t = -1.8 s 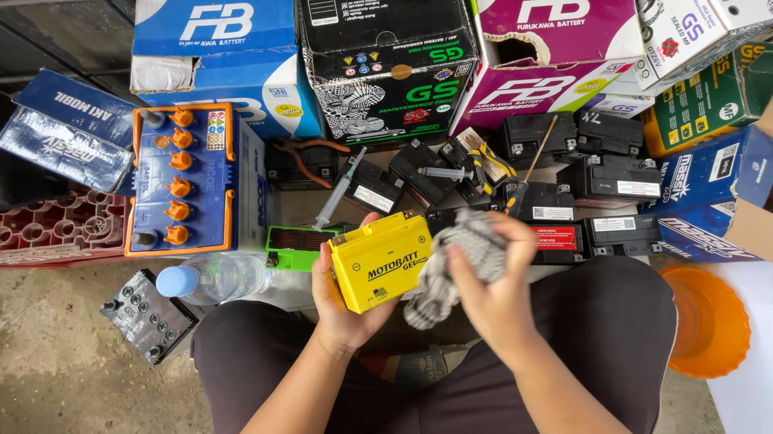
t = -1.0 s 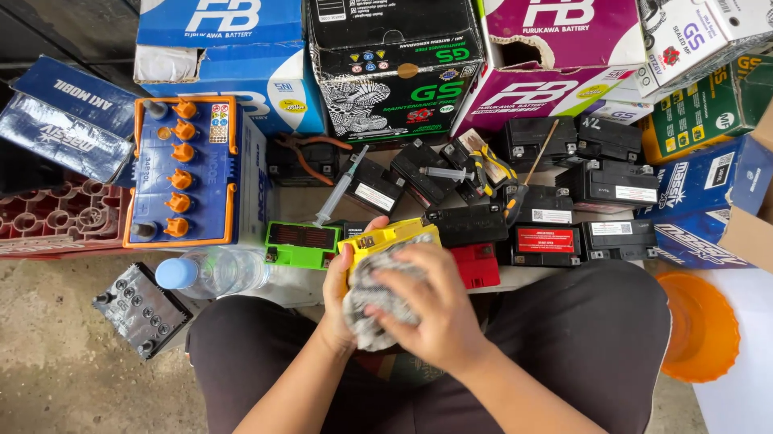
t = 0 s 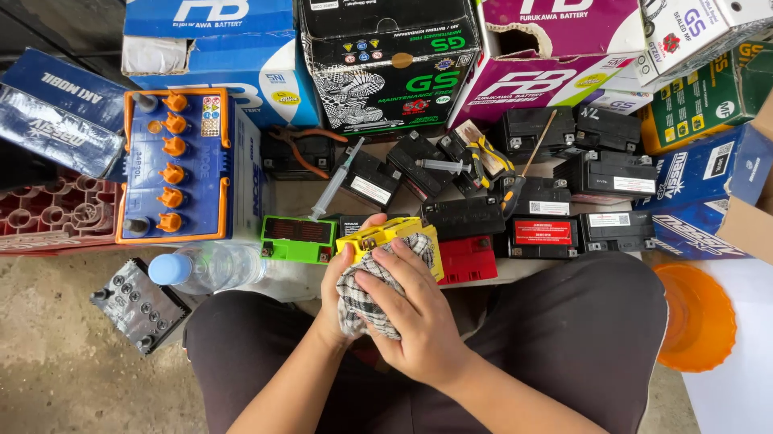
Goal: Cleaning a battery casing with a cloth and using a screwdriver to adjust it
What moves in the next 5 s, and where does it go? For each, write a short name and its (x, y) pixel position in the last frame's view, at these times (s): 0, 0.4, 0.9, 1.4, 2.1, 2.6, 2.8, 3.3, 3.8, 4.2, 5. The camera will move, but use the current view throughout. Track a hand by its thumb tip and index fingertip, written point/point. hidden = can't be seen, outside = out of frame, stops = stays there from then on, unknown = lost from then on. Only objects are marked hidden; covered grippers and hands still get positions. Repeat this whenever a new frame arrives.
yellow Motobatt battery: (386, 251) (379, 257) (408, 253) (402, 274) (393, 263) (378, 243) (386, 247) (411, 237) (429, 238) (413, 243) (435, 243)
checkered cloth: (377, 292) (396, 295) (445, 272) (472, 276) (458, 254) (449, 291) (437, 252) (419, 265) (415, 279) (451, 254) (411, 293)
left hand: (350, 254)/(382, 224) (338, 250)/(379, 220) (381, 256)/(383, 206) (389, 284)/(399, 219) (396, 269)/(380, 217) (376, 255)/(349, 200) (396, 265)/(364, 203) (411, 273)/(371, 203) (426, 283)/(383, 210) (425, 278)/(376, 206) (420, 284)/(389, 214)
right hand: (370, 314)/(367, 275) (377, 313)/(382, 272) (415, 282)/(450, 216) (451, 270)/(447, 218) (442, 254)/(447, 199) (431, 306)/(452, 268) (429, 263)/(442, 235) (401, 279)/(396, 257) (390, 291)/(384, 273) (435, 261)/(445, 246) (396, 307)/(391, 286)

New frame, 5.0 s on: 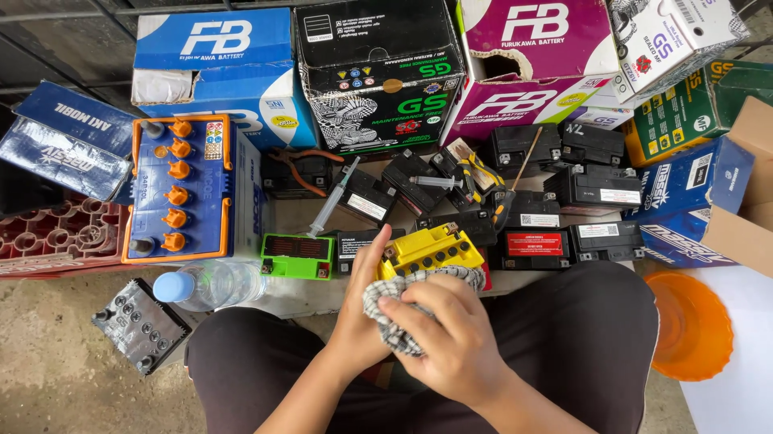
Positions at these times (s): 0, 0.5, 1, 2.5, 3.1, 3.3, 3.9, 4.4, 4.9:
yellow Motobatt battery: (431, 257) (407, 271) (411, 259) (395, 242) (395, 239) stops
checkered cloth: (408, 306) (450, 274) (439, 329) (407, 287) (425, 263) (388, 296) (385, 297) (387, 289) (408, 266)
left hand: (417, 297)/(386, 229) (422, 306)/(391, 228) (413, 291)/(367, 223) (349, 247)/(406, 237) (352, 241)/(405, 234) (352, 247)/(406, 245) (347, 246)/(405, 247) (349, 247)/(401, 241) (351, 250)/(400, 241)
right hand: (394, 320)/(388, 299) (433, 287)/(436, 262) (428, 341)/(424, 318) (389, 301)/(392, 299) (409, 270)/(407, 264) (383, 304)/(373, 299) (376, 301)/(373, 296) (381, 297)/(376, 289) (400, 277)/(401, 265)

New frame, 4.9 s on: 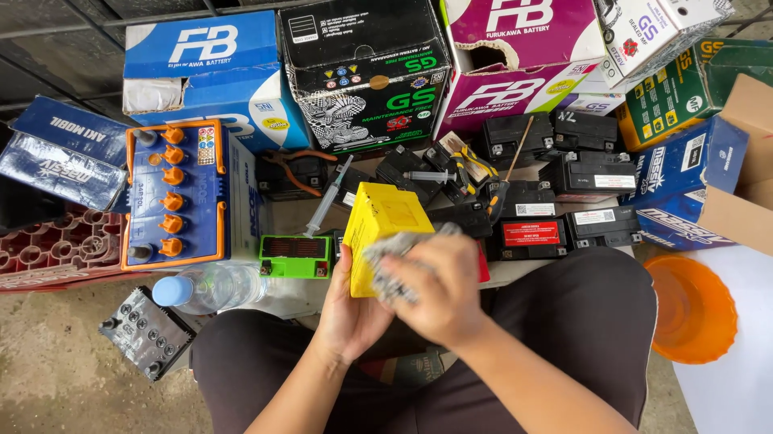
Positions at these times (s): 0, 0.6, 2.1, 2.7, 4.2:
yellow Motobatt battery: (385, 233) (390, 246) (420, 277) (375, 284) (354, 262)
checkered cloth: (401, 262) (432, 252) (476, 286) (432, 252) (465, 295)
left hand: (344, 249)/(394, 237) (362, 255)/(405, 240) (385, 266)/(385, 219) (337, 281)/(388, 230) (341, 294)/(330, 198)
right hand: (394, 273)/(394, 261) (429, 248)/(434, 236) (475, 271)/(473, 247) (427, 246)/(436, 232) (439, 273)/(432, 207)

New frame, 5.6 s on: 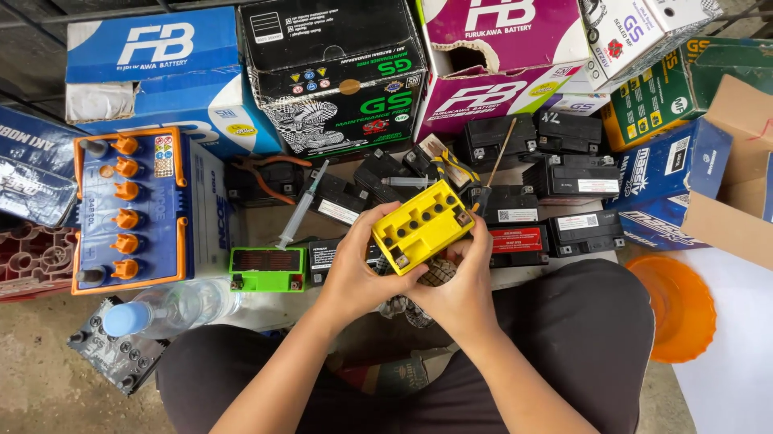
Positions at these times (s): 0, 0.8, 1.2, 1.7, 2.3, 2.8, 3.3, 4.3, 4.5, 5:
yellow Motobatt battery: (423, 227) (391, 248) (416, 226) stops
checkered cloth: (418, 297) (408, 188) (430, 201) (471, 294) (525, 261) (557, 180) (541, 180) stops
screwdriver with black and orange handle: (490, 178) (490, 178) (490, 178) (490, 178) (490, 178) (490, 178) (488, 177) (548, 116) (500, 165) (471, 175)
left hand: (421, 270)/(392, 199) (409, 274)/(361, 182) (419, 275)/(361, 183) (338, 372)/(368, 238) (403, 339)/(413, 281) (403, 273)/(372, 205) (400, 265)/(389, 230) (393, 273)/(369, 208) (393, 271)/(368, 209) (394, 266)/(377, 226)
right hand: (403, 276)/(471, 214) (379, 221)/(389, 190) (451, 166)/(454, 159) (519, 279)/(503, 275) (550, 241)/(548, 238) (525, 200)/(543, 179) (467, 207)/(499, 194) (660, 79)/(617, 88) (584, 119)/(561, 127) (536, 150)/(530, 149)

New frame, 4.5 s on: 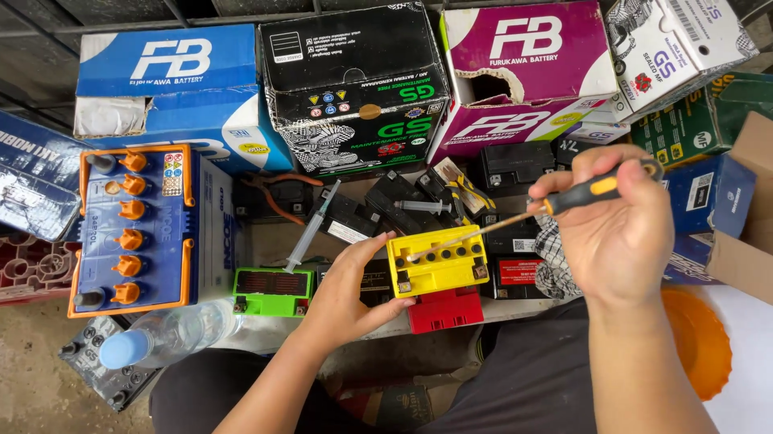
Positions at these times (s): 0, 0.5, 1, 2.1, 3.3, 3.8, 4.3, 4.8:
screwdriver with black and orange handle: (541, 210) (512, 220) (505, 222) (520, 268) (517, 276) (518, 272) (514, 275) (511, 273)
left hand: (409, 303)/(386, 237) (411, 298)/(396, 257) stops
right hand: (629, 163)/(603, 169) (577, 192)/(567, 190) (573, 189)/(564, 183) (559, 274)/(539, 260) (558, 271)/(527, 274) (557, 274)/(530, 271) (548, 278)/(519, 276) (539, 272)/(512, 270)

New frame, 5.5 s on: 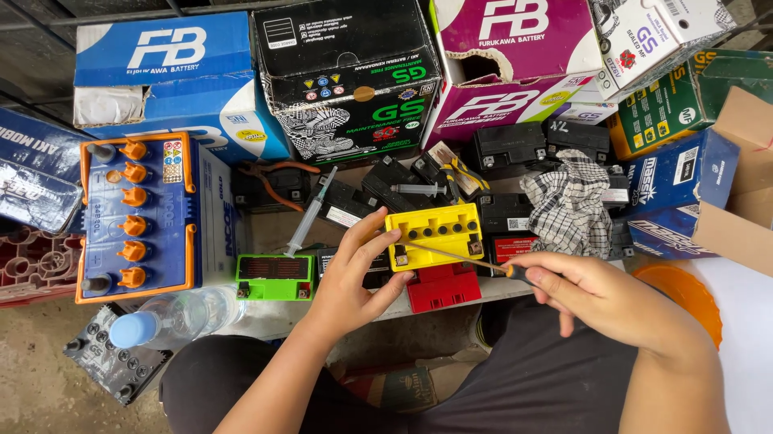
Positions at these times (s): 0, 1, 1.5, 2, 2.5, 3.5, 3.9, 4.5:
screwdriver with black and orange handle: (502, 270) (508, 267) (500, 256) (501, 257) (490, 258) (461, 226) (469, 215) (486, 210)
left hand: (405, 273)/(398, 235) (405, 274)/(397, 240) (403, 276)/(397, 239) (390, 262)/(394, 237) (345, 241)/(353, 224) (313, 306)/(315, 286) (286, 329)/(285, 310) (286, 335)/(290, 310)
right hand: (538, 274)/(507, 264) (542, 282)/(518, 259) (533, 262)/(503, 251) (535, 259)/(504, 249) (524, 261)/(495, 252) (475, 246)/(479, 225) (480, 229)/(485, 215) (500, 231)/(502, 215)

